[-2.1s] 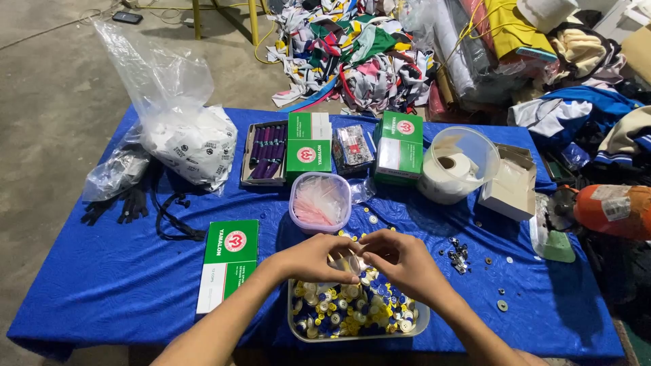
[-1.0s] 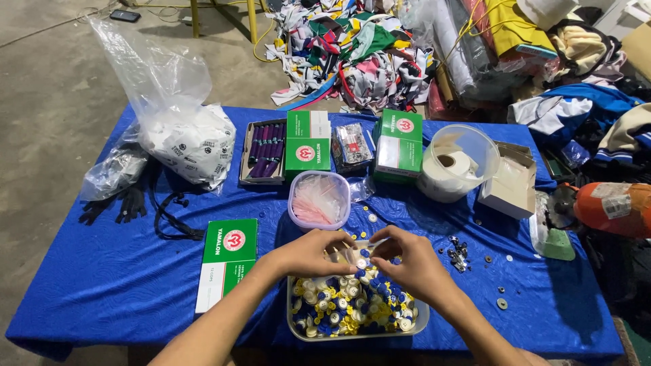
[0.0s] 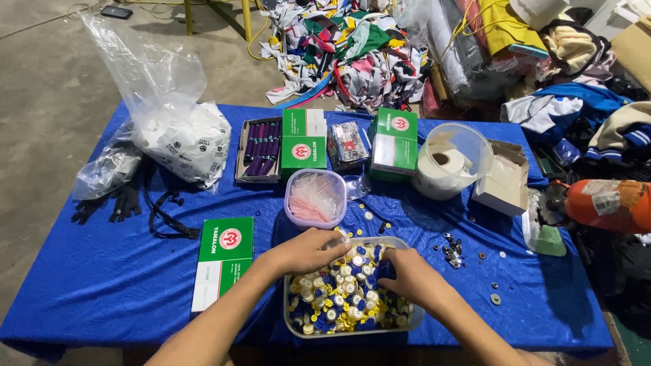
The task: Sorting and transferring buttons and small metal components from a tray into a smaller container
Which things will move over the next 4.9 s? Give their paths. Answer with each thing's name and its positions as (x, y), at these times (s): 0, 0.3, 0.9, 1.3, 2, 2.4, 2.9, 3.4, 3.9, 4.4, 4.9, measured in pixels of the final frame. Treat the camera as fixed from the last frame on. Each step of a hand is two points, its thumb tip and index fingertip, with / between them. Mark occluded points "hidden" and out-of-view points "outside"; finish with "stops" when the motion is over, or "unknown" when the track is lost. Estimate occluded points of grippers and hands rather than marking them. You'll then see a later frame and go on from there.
small clear plastic bag: (341, 242) (340, 246) (342, 252) (343, 253) (342, 246) (338, 249) (342, 255) stops
left hand: (352, 245)/(346, 243) (353, 251)/(341, 259) (354, 262)/(350, 255) (354, 263)/(349, 255) (348, 243)/(334, 261) (351, 251)/(333, 264) (354, 275)/(355, 244) (360, 278)/(359, 247) (360, 278)/(363, 251) stops
right hand: (379, 284)/(380, 267) (383, 271)/(376, 267) (374, 270)/(364, 252) (377, 268)/(365, 246) (352, 280)/(345, 255) (357, 272)/(352, 270) (365, 251)/(362, 240) (361, 254)/(357, 240) (360, 250)/(355, 245) (364, 250)/(355, 242) (361, 257)/(351, 243)

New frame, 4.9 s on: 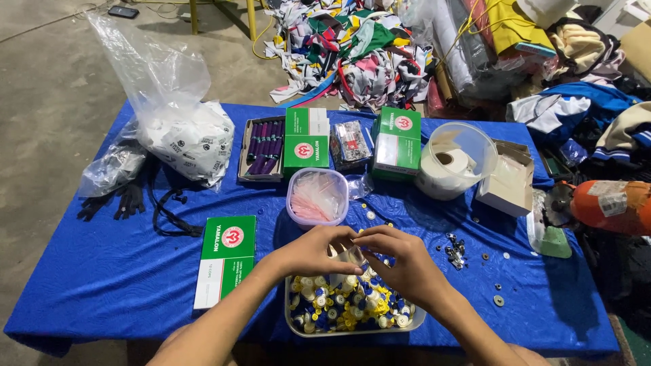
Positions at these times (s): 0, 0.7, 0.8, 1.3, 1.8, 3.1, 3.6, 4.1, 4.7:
small clear plastic bag: (347, 255) (331, 231) (326, 232) (327, 228) (332, 231) (332, 240) (331, 238) (333, 237) (333, 233)
left hand: (362, 274)/(365, 251) (350, 232)/(351, 227) (343, 212)/(348, 218) (337, 207)/(349, 215) (347, 231)/(351, 226) (349, 257)/(350, 246) (348, 255)/(347, 245) (350, 255)/(348, 243) (351, 253)/(349, 238)
right hand: (362, 257)/(352, 243) (372, 240)/(368, 228) (351, 267)/(344, 262) (353, 276)/(342, 272) (339, 288)/(335, 288) (359, 253)/(349, 246) (351, 257)/(344, 246) (352, 255)/(346, 243) (352, 248)/(345, 239)

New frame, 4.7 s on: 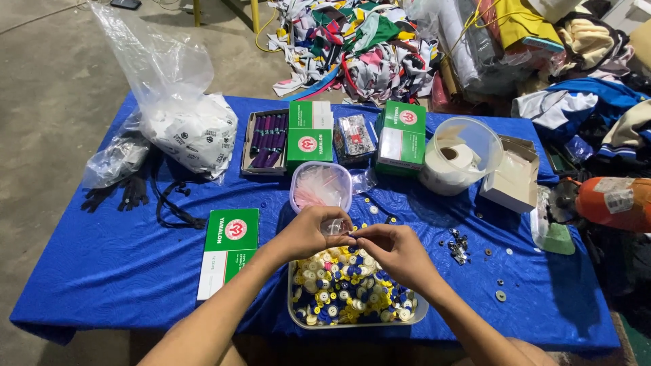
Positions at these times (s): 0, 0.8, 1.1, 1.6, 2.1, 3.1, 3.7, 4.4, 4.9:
small clear plastic bag: (337, 227) (333, 225) (330, 221) (341, 234) (350, 245) (359, 249) (360, 244) (327, 204) (328, 210)
second pinch of blue buttons: hidden (357, 242) (359, 237) (374, 238) hidden hidden hidden hidden hidden
left hand: (354, 246)/(353, 232) (356, 243)/(353, 232) (356, 235)/(355, 223) (357, 259)/(357, 235) (359, 271)/(361, 233) (367, 271)/(364, 242) (367, 263)/(366, 237) (349, 207)/(340, 203) (345, 212)/(342, 209)
right hand: (356, 242)/(348, 233) (361, 239)/(350, 236) (370, 235)/(355, 233) (375, 230)/(363, 228) (375, 250)/(361, 235) (378, 255)/(363, 228) (385, 244)/(372, 223) (373, 247)/(368, 237) (337, 296)/(328, 272)

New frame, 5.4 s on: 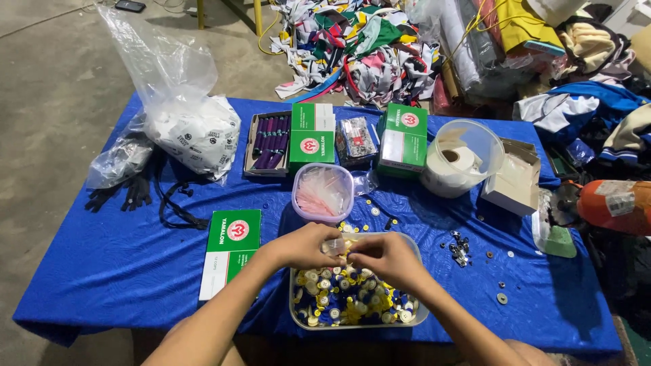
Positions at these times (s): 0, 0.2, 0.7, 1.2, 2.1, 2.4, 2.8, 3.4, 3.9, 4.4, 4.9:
small clear plastic bag: (334, 246) (338, 238) (338, 234) (335, 229) (347, 245) (328, 229) (337, 226) (353, 254) (360, 258) (362, 259) (353, 245)
left hand: (342, 263)/(340, 253) (350, 255)/(347, 249) (354, 252)/(352, 239) (356, 242)/(345, 236) (361, 267)/(360, 247) (348, 221)/(334, 239) (359, 234)/(346, 230) (361, 271)/(357, 261) (357, 280)/(364, 259) (369, 283)/(369, 266) (362, 267)/(363, 250)
right hand: (349, 262)/(345, 254) (352, 252)/(345, 242) (359, 250)/(353, 234) (366, 243)/(364, 227) (359, 247)/(355, 231) (359, 259)/(351, 259) (391, 268)/(386, 263) (389, 281)/(387, 275) (391, 281)/(385, 272) (373, 288)/(373, 283) (362, 260)/(361, 253)

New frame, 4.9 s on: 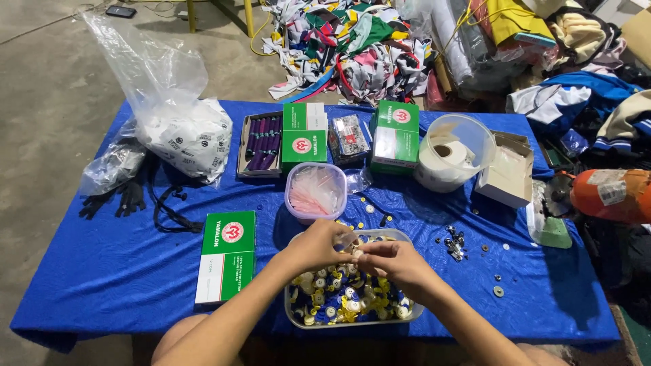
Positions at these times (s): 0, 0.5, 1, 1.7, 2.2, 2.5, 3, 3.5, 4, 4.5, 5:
small clear plastic bag: (345, 242) (344, 239) (337, 235) (342, 248) (352, 249) (355, 252) (347, 242) (336, 240) (345, 262) (337, 279) (330, 276)
fourth pinch of blue buttons: hidden hidden (361, 249) hidden hidden hidden (387, 256) hidden hidden hidden hidden
left hand: (355, 264)/(355, 247) (360, 252)/(356, 241) (351, 246)/(350, 242) (345, 263)/(351, 244) (350, 265)/(344, 254) (348, 260)/(352, 256) (350, 254)/(354, 240) (340, 252)/(340, 239) (341, 275)/(340, 271) (325, 296)/(338, 291) (327, 283)/(319, 279)
right hand: (354, 257)/(354, 250) (367, 241)/(356, 242) (361, 242)/(355, 243) (366, 259)/(368, 263) (371, 277)/(373, 268) (371, 256)/(380, 271) (379, 243)/(368, 237) (351, 274)/(348, 257) (361, 257)/(364, 260) (361, 254)/(367, 267) (338, 312)/(326, 288)

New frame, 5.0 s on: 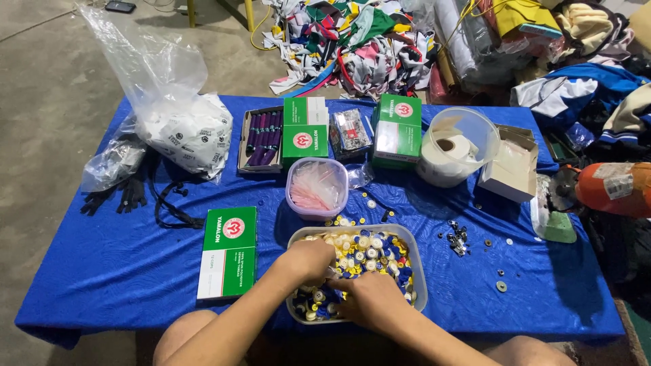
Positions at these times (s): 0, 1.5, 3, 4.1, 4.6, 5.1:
small clear plastic bag: (332, 271) (336, 237) (350, 248) (357, 257) (358, 256) (361, 251)
left hand: (329, 278)/(321, 274) (351, 254)/(349, 247) (365, 265)/(356, 242) (362, 281)/(364, 245) (367, 279)/(363, 247) (376, 273)/(365, 248)
right hand: (340, 307)/(328, 283) (343, 266)/(343, 264) (371, 249)/(360, 240) (369, 261)/(361, 250) (373, 256)/(359, 248) (391, 247)/(370, 231)

